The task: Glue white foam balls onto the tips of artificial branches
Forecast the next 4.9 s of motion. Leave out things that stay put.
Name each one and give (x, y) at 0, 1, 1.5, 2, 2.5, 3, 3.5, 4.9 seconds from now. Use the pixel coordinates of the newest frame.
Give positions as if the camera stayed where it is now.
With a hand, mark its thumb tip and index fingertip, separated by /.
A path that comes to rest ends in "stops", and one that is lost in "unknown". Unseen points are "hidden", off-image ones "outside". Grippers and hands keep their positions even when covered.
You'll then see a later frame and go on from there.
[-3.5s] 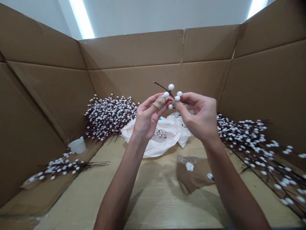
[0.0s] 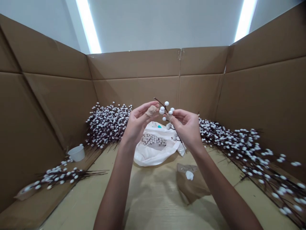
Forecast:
brown branch with many white foam balls: (171, 120) (149, 133) (145, 131) (142, 137) (149, 143) (156, 142) (155, 144) (152, 144)
white foam ball: hidden hidden hidden hidden (174, 111) (176, 113) (173, 117) (166, 119)
left hand: (156, 109)/(158, 104) (146, 105)/(149, 108) (139, 107)/(143, 107) (143, 113)/(147, 112) (162, 121)/(163, 121) (172, 125)/(173, 122) (171, 127)/(173, 124) (165, 124)/(170, 123)
right hand: (166, 116)/(165, 116) (161, 133)/(156, 118) unknown

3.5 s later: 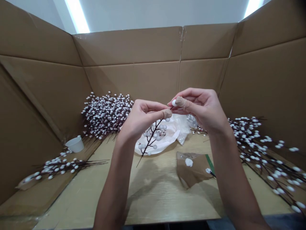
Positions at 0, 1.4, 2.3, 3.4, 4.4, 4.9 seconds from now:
brown branch with many white foam balls: (153, 133) (151, 134) (149, 136) (159, 134) (137, 103) (95, 98)
white foam ball: (175, 102) (166, 105) (166, 107) (171, 102) (126, 66) (90, 83)
left hand: (172, 114)/(174, 112) (164, 112)/(169, 111) (163, 113)/(170, 112) (170, 111)/(173, 111) (88, 84)/(101, 89) outside
right hand: (175, 101)/(175, 102) (166, 106)/(168, 105) (166, 106)/(167, 106) (173, 97)/(170, 100) (134, 132)/(140, 140) (92, 111)/(94, 114)

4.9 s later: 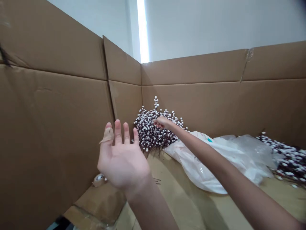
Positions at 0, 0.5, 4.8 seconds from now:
brown branch with many white foam balls: (156, 110) (148, 119) hidden
left hand: (109, 135)/(112, 119) (98, 139)/(105, 132) unknown
right hand: (152, 121)/(153, 124) (137, 122)/(137, 120) unknown

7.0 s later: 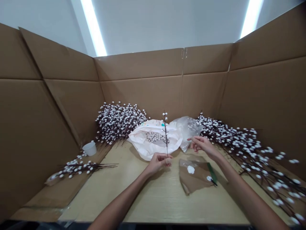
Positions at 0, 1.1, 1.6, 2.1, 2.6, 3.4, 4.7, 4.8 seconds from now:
right hand: (190, 138)/(187, 142) (201, 135)/(206, 147) (202, 136)/(197, 145) (201, 137)/(201, 150) (200, 137)/(200, 150) (199, 136)/(199, 149) (196, 139)/(196, 151) (196, 138)/(196, 151)

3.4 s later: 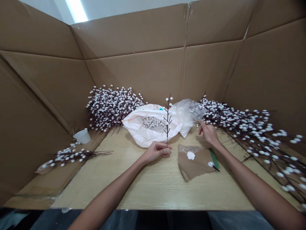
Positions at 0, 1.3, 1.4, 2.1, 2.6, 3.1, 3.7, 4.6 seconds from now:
small dark glue stick applicator: (215, 168) (215, 168) (215, 168) (215, 168) (217, 165) (216, 166) (202, 140) (171, 129)
right hand: (201, 121)/(200, 135) (196, 123)/(196, 137) (197, 123)/(196, 137) (222, 160)/(221, 159) (219, 168)/(218, 167) (220, 164)/(219, 166) (206, 142)/(208, 139) (175, 129)/(173, 130)

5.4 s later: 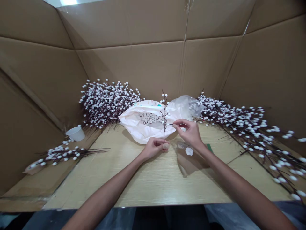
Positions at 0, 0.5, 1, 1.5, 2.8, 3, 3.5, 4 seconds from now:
brown branch with few white foam balls: (165, 116) (165, 116) (165, 117) (165, 117) (169, 117) (170, 117) stops
small dark glue stick applicator: (172, 125) (172, 124) (172, 124) (172, 124) (185, 112) stops
right hand: (175, 125)/(173, 125) (175, 126)/(173, 125) (176, 125)/(174, 124) (175, 126)/(173, 125) (185, 114)/(187, 113) stops

